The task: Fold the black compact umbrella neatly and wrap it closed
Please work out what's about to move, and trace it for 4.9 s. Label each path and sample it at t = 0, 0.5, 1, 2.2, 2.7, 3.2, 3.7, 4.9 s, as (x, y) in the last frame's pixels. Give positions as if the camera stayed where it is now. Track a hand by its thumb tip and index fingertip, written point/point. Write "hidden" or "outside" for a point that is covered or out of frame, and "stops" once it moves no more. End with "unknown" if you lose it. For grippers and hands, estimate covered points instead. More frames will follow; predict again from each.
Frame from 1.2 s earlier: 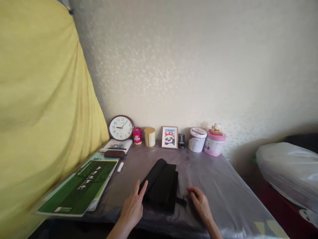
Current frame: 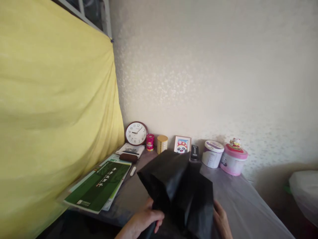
black compact umbrella: (174, 189) (176, 191) (190, 206) (187, 210) (188, 211) (188, 210) (193, 214) (189, 211)
left hand: (163, 215)/(164, 208) (169, 220)/(170, 212) (170, 232)/(173, 201) outside/(178, 215) outside/(184, 208) outside/(184, 208) outside/(184, 207) outside/(177, 208)

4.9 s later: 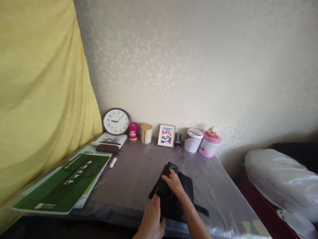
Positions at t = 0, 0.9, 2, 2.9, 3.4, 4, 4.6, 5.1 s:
left hand: (160, 221)/(160, 192) (160, 224)/(165, 191) (159, 218)/(164, 190) (159, 221)/(158, 195) (167, 219)/(166, 190) (157, 208)/(165, 189) (157, 223)/(165, 189) (157, 220)/(163, 188)
right hand: (164, 176)/(165, 170) (164, 180)/(161, 179) (191, 186)/(191, 185) (164, 174)/(165, 170) (161, 180)/(157, 181) (171, 162)/(169, 161) (183, 170)/(181, 167) (190, 182)/(189, 184)

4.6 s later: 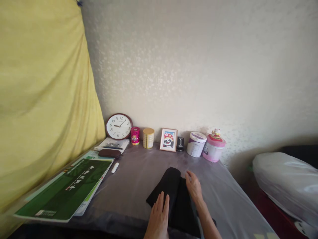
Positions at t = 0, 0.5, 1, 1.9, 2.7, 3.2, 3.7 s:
left hand: (160, 234)/(167, 196) (160, 230)/(166, 195) (158, 224)/(161, 190) (162, 236)/(165, 197) (166, 228)/(172, 198) (159, 223)/(165, 196) (158, 233)/(164, 196)
right hand: (186, 175)/(185, 172) (194, 189)/(193, 190) (191, 182)/(190, 189) (174, 167)/(173, 168) (164, 177)/(161, 178) (166, 178)/(162, 178) (169, 178)/(165, 176)

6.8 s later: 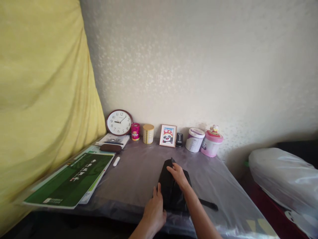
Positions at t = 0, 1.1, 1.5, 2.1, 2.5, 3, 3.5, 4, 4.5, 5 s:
left hand: (159, 212)/(159, 184) (158, 219)/(165, 185) (158, 217)/(164, 185) (158, 215)/(165, 184) (158, 216)/(164, 184) (159, 215)/(162, 187) (166, 203)/(167, 193) (162, 208)/(166, 184) (163, 206)/(165, 183) (157, 211)/(163, 182)
right hand: (165, 166)/(166, 166) (163, 171)/(159, 174) (169, 159)/(167, 161) (188, 176)/(186, 177) (180, 168)/(178, 170) (163, 167)/(165, 164) (160, 171)/(158, 172) (163, 176)/(158, 177) (168, 160)/(165, 160) (189, 174)/(186, 178)

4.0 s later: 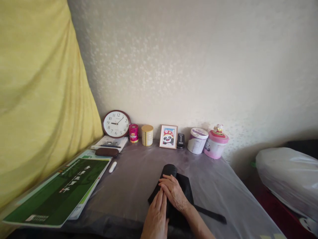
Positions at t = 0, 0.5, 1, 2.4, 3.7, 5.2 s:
left hand: (163, 223)/(167, 194) (164, 221)/(166, 193) (157, 227)/(164, 191) (157, 227)/(161, 195) (157, 220)/(163, 194) (155, 224)/(159, 191)
right hand: (163, 185)/(158, 185) (169, 165)/(166, 165) (193, 181)/(190, 185) (166, 168)/(166, 167) (162, 189)/(157, 188) (187, 186)/(186, 186)

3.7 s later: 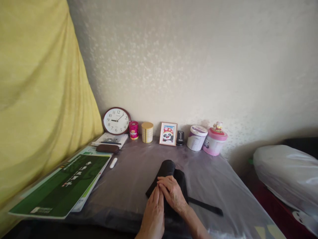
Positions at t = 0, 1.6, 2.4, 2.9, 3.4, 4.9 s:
left hand: (157, 212)/(162, 188) (155, 216)/(158, 185) (152, 204)/(153, 179) (156, 202)/(155, 185) (158, 213)/(156, 185) (159, 215)/(158, 193)
right hand: (162, 183)/(157, 182) (186, 180)/(185, 181) (194, 176)/(190, 174) unknown

